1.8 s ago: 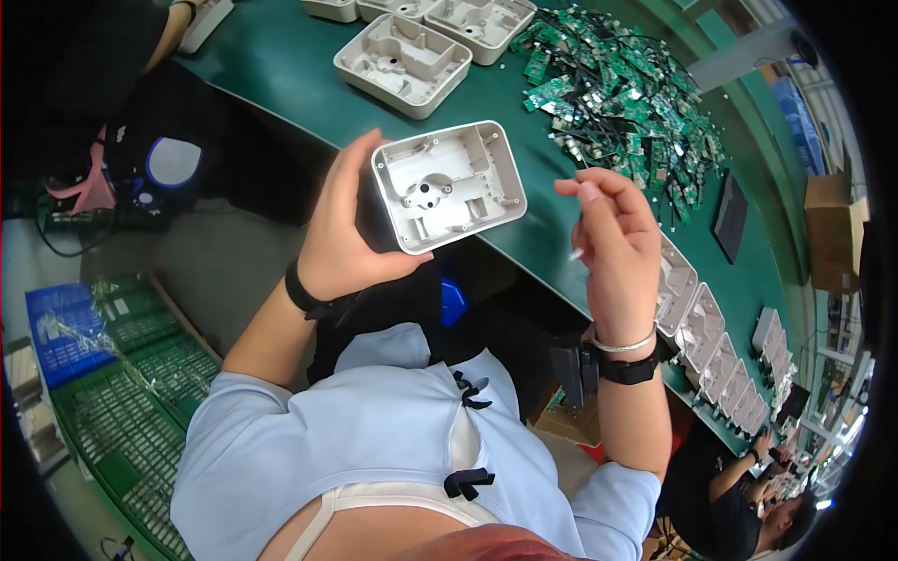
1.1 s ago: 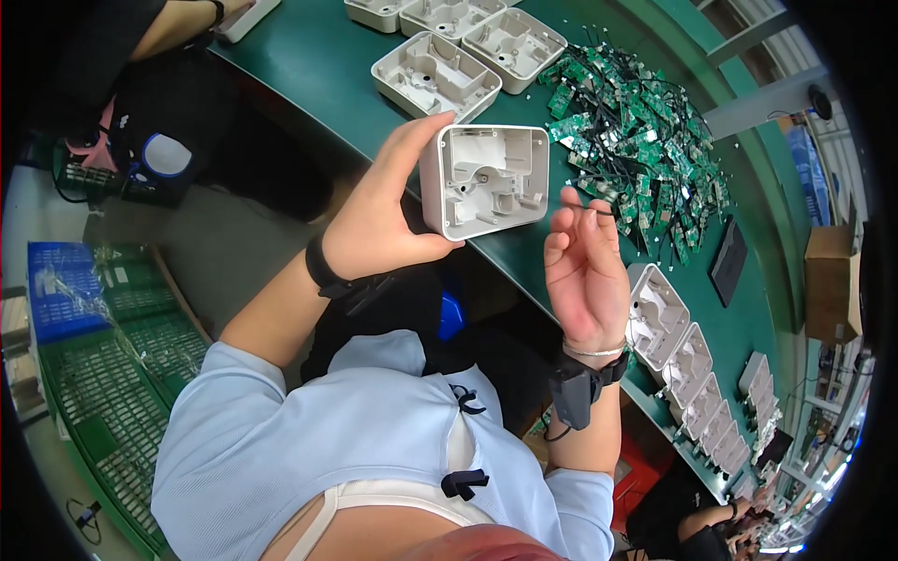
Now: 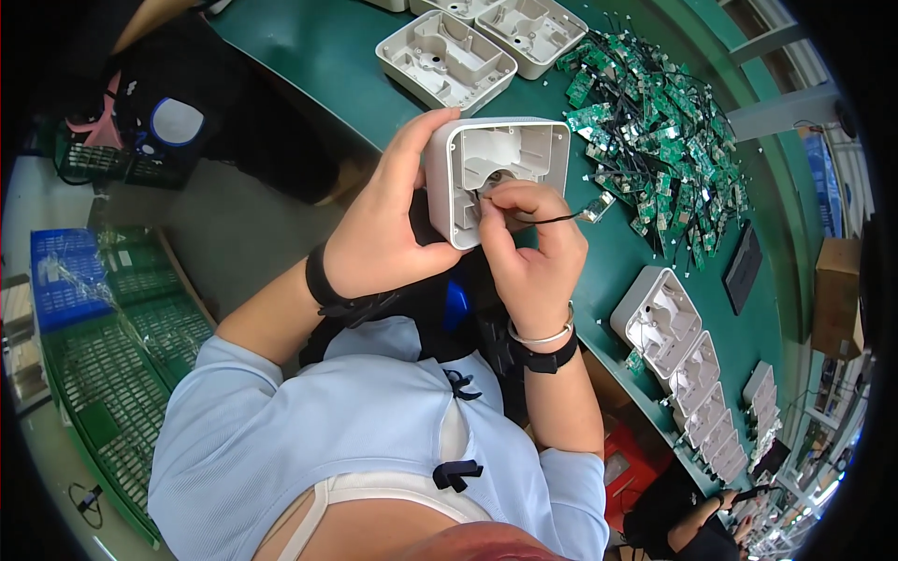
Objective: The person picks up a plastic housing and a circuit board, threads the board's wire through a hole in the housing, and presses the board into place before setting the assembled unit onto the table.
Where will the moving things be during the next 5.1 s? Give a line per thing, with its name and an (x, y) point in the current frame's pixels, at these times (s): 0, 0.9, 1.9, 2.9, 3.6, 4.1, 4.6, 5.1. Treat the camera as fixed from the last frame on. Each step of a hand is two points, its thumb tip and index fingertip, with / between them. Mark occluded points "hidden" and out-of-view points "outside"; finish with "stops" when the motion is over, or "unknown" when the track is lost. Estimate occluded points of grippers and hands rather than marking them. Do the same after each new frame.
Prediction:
white plastic housing: (498, 175) (494, 174) (496, 176) (505, 191) (604, 262) (637, 275) (666, 302) (703, 339)
green circuit board with wire: (599, 206) (579, 178) (570, 183) (485, 266) (561, 312) (595, 310) (636, 329) (684, 369)
white plastic housing: (445, 62) (445, 62) (445, 62) (445, 62) (445, 62) (445, 62) (445, 62) (462, 106)
white housing with circuit board: (657, 320) (657, 320) (657, 320) (657, 320) (657, 320) (657, 320) (696, 358) (711, 395)
white housing with circuit board: (692, 374) (692, 374) (692, 374) (692, 374) (692, 374) (692, 374) (709, 400) (717, 430)
white housing with circuit board: (707, 415) (707, 415) (707, 415) (707, 415) (707, 415) (707, 415) (715, 430) (718, 456)
left hand: (460, 240)/(452, 115) (465, 242)/(449, 110) (456, 232)/(444, 108) (451, 251)/(452, 111) (498, 283)/(526, 164) (408, 132)/(421, 71) (409, 106)/(419, 67) (422, 144)/(434, 129)
right hand: (488, 206)/(495, 194) (483, 199)/(492, 192) (555, 202)/(576, 177) (483, 271)/(493, 261) (545, 304)/(560, 296) (577, 295)/(586, 300) (621, 320)/(629, 323) (681, 355)/(690, 353)

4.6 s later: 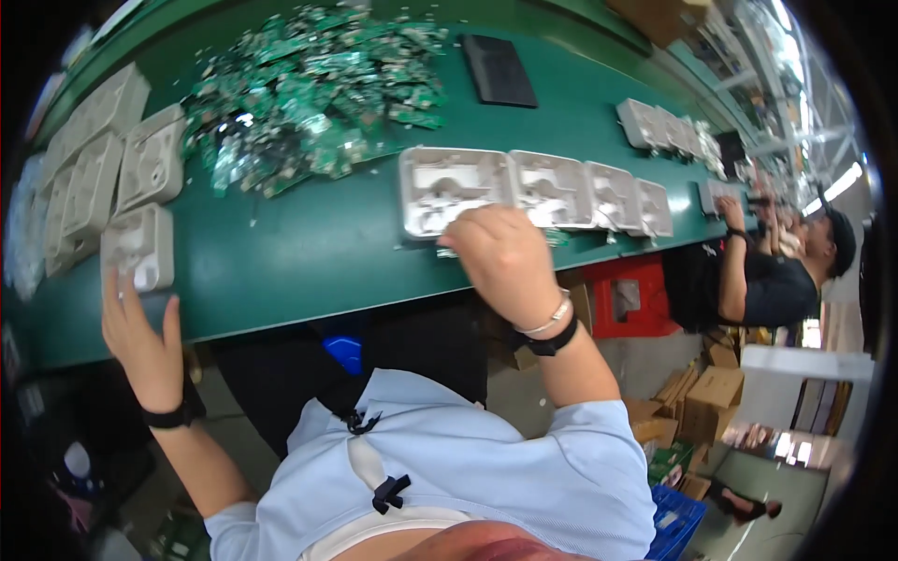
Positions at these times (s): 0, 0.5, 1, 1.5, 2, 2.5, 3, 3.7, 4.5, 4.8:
white plastic housing: (455, 191) (529, 174) stops
green circuit board with wire: (446, 251) (533, 225) hidden hidden hidden (548, 224) stops
white plastic housing: (137, 248) (158, 274) (307, 275) (309, 266) (317, 264) (318, 276) (321, 282) (314, 280) (306, 278) (298, 282)
green circuit board with wire: hidden hidden hidden (379, 45) (433, 49) (449, 251) (433, 264) (382, 225) (349, 342) (328, 356)
white housing with circuit board: (550, 189) (610, 190) stops
white housing with circuit board: (613, 198) (654, 203) stops
white housing with circuit board: (651, 209) (682, 217) stops
left hand: (160, 295)/(134, 267) (177, 322)/(168, 306) (332, 338)/(333, 321) (301, 336)/(264, 270) (304, 337)/(246, 226) (333, 355)/(241, 247) (345, 354)/(242, 252) (331, 353)/(235, 256) (325, 354)/(232, 269) (313, 358)/(230, 271)
right hand: (450, 245)/(457, 240) (535, 204)/(539, 192) (421, 113)/(430, 99) (449, 60)/(445, 51) (428, 90)/(412, 77) (354, 295)/(344, 288) (345, 308)/(333, 304) (398, 261)/(394, 232) (364, 351)/(354, 335) (338, 340)/(327, 326)

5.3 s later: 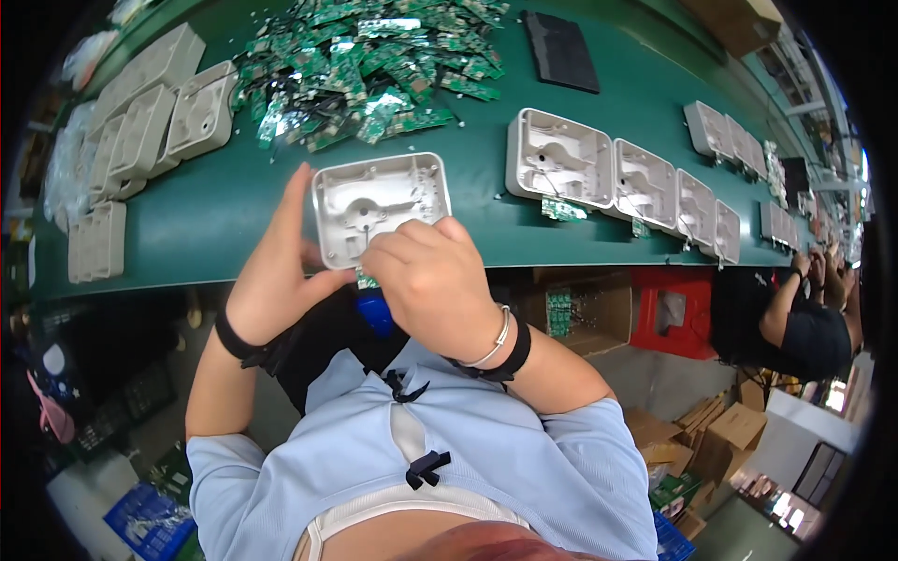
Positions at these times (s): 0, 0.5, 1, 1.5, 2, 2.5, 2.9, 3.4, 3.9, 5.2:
white plastic housing: (561, 160) (561, 160) (561, 160) (561, 160) (561, 160) (583, 172) (670, 189) (687, 193) stops
green circuit board with wire: (564, 210) (564, 210) (564, 210) (564, 210) (564, 210) (585, 223) (672, 231) (687, 232) hidden hidden
white plastic housing: (382, 208) (439, 161) (444, 161) (442, 165) (452, 161) (488, 171) (621, 181) (649, 188) (633, 183) (633, 183)
green circuit board with wire: (369, 279) (438, 218) (445, 216) (441, 221) (450, 222) (482, 229) (608, 227) (633, 229) stops
white plastic housing: (143, 130) (143, 130) (143, 130) (143, 130) (143, 130) (143, 130) (143, 130) (143, 130) (143, 130) (161, 122)
white plastic housing: (107, 151) (107, 151) (107, 151) (107, 151) (107, 151) (107, 151) (107, 151) (107, 151) (107, 151) (134, 134)
white housing with circuit board: (644, 185) (644, 185) (644, 185) (644, 185) (644, 185) (660, 186) (713, 201) (723, 204) stops
white housing with circuit board: (695, 208) (695, 208) (695, 208) (727, 209) (751, 213) stops
white housing with circuit board: (725, 231) (725, 231) (721, 220) (753, 219) (761, 220) (761, 220) (761, 220) (761, 220) hidden hidden
left hand: (347, 277)/(310, 173) (383, 211)/(373, 126) (382, 215)/(369, 134) (370, 233)/(373, 149) (380, 224)/(392, 162) (414, 228)/(423, 167) (552, 216)/(569, 162) (585, 228)/(601, 177) (398, 259)/(406, 213) (140, 135)/(132, 145)
right hand: (388, 274)/(372, 270) (507, 213)/(510, 188) (703, 225)/(705, 229) (743, 222)/(745, 223) (715, 198)/(722, 190) (614, 190)/(621, 200) (685, 200)/(688, 208) (696, 203)/(698, 209) (675, 249)/(678, 244) (445, 247)/(444, 241)

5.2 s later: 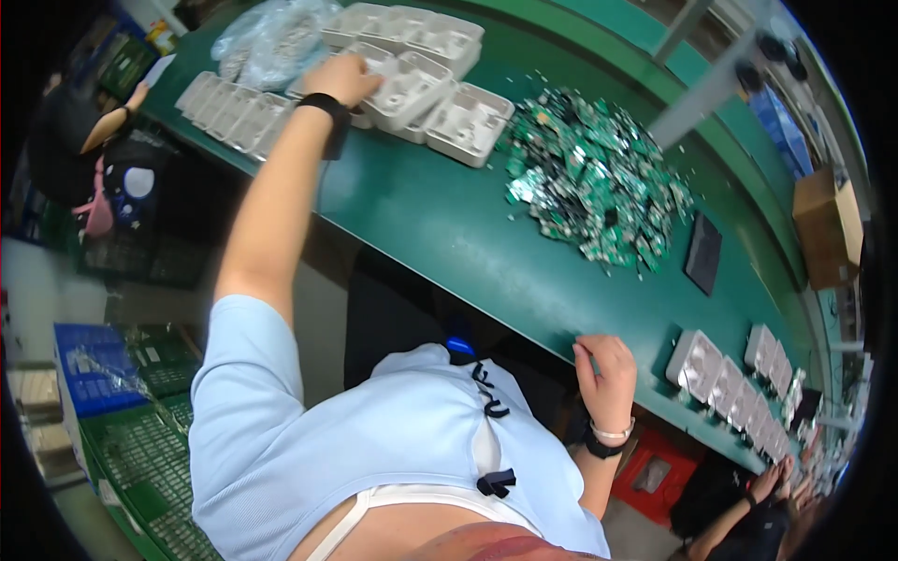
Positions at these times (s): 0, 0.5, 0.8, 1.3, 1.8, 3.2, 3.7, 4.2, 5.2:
white plastic housing: (408, 88) (399, 96) (487, 271) (512, 269) (530, 284) (606, 335) (610, 340) (606, 335) (595, 327)
green circuit board with wire: hidden hidden hidden (665, 209) (717, 254) (633, 334) (622, 330) (625, 320) (569, 368)
white plastic housing: (363, 70) (349, 65) (428, 204) (449, 212) stops
left hand: (372, 77)/(355, 77) (358, 86)/(349, 82) (432, 231)/(426, 225) (470, 245)/(463, 232) (495, 326)/(500, 311) (546, 356)/(577, 281) (551, 359)/(588, 286) (543, 354)/(577, 277) (534, 359)/(558, 270)
right hand: (580, 346)/(584, 342) (623, 290)/(626, 275) (627, 226)/(626, 208) (675, 215)/(669, 217) (703, 232)/(694, 232) (586, 339)/(591, 335) (579, 343)/(582, 340) (614, 342)/(627, 341) (565, 367)/(578, 355)

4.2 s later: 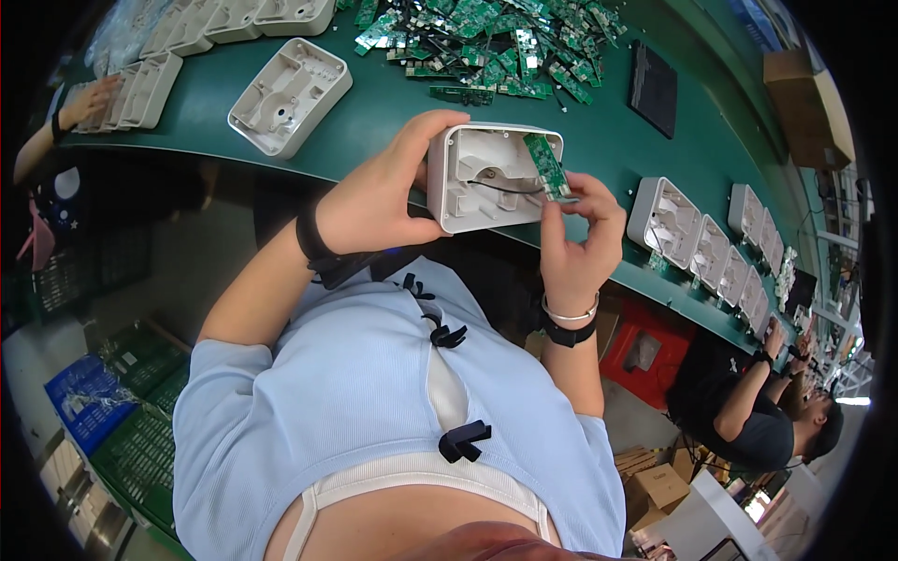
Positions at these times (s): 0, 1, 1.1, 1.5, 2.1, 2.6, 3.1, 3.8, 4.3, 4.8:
white plastic housing: (497, 177) (487, 174) (491, 176) (504, 175) (608, 183) stops
green circuit board with wire: (547, 165) (478, 239) (478, 241) (490, 238) (585, 229) (594, 233) stops
white plastic housing: (289, 97) (289, 97) (289, 97) (289, 97) (293, 99) (329, 131) (338, 142) (357, 148) (361, 145) (365, 148)
green circuit board with wire: hidden hidden hidden hidden hidden hidden hidden outside (537, 61) (430, 119)
left hand: (445, 227)/(464, 118) (436, 234)/(445, 119) (442, 237)/(450, 120) (425, 229)/(418, 116) (298, 154)/(236, 89) (318, 195)/(255, 102) (328, 210)/(273, 105) (340, 211)/(293, 110) (353, 212)/(298, 109) unknown
right hand: (541, 198)/(560, 194) (478, 239)/(490, 220) (483, 235)/(491, 217) (505, 235)/(504, 222) (598, 229)/(598, 215) (526, 94)/(533, 75) (539, 4)/outside outside (440, 119)/(434, 104) (386, 166)/(380, 155)

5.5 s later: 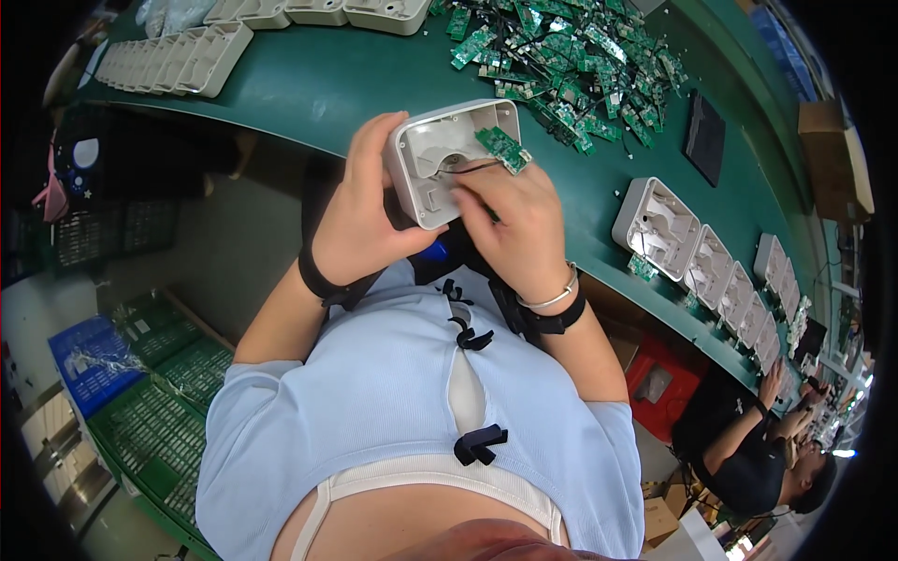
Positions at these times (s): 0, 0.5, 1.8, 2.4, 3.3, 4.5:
white plastic housing: (453, 160) (452, 158) (523, 191) (572, 187) (579, 179) (579, 179)
green circuit board with wire: (502, 149) (480, 154) (500, 248) (539, 232) hidden hidden
green circuit board with wire: hidden hidden hidden (586, 119) (575, 157) (642, 151)
left hand: (442, 226)/(404, 117) (429, 219)/(400, 110) (471, 240)/(480, 127) (563, 115)/(552, 96) (526, 153)/(545, 150) (368, 5)/(352, 8)
right hand: (471, 193)/(463, 183) (487, 176)/(487, 156) (509, 249)/(508, 241) (552, 239)/(550, 232) (577, 209)/(597, 167) (590, 148)/(588, 128)

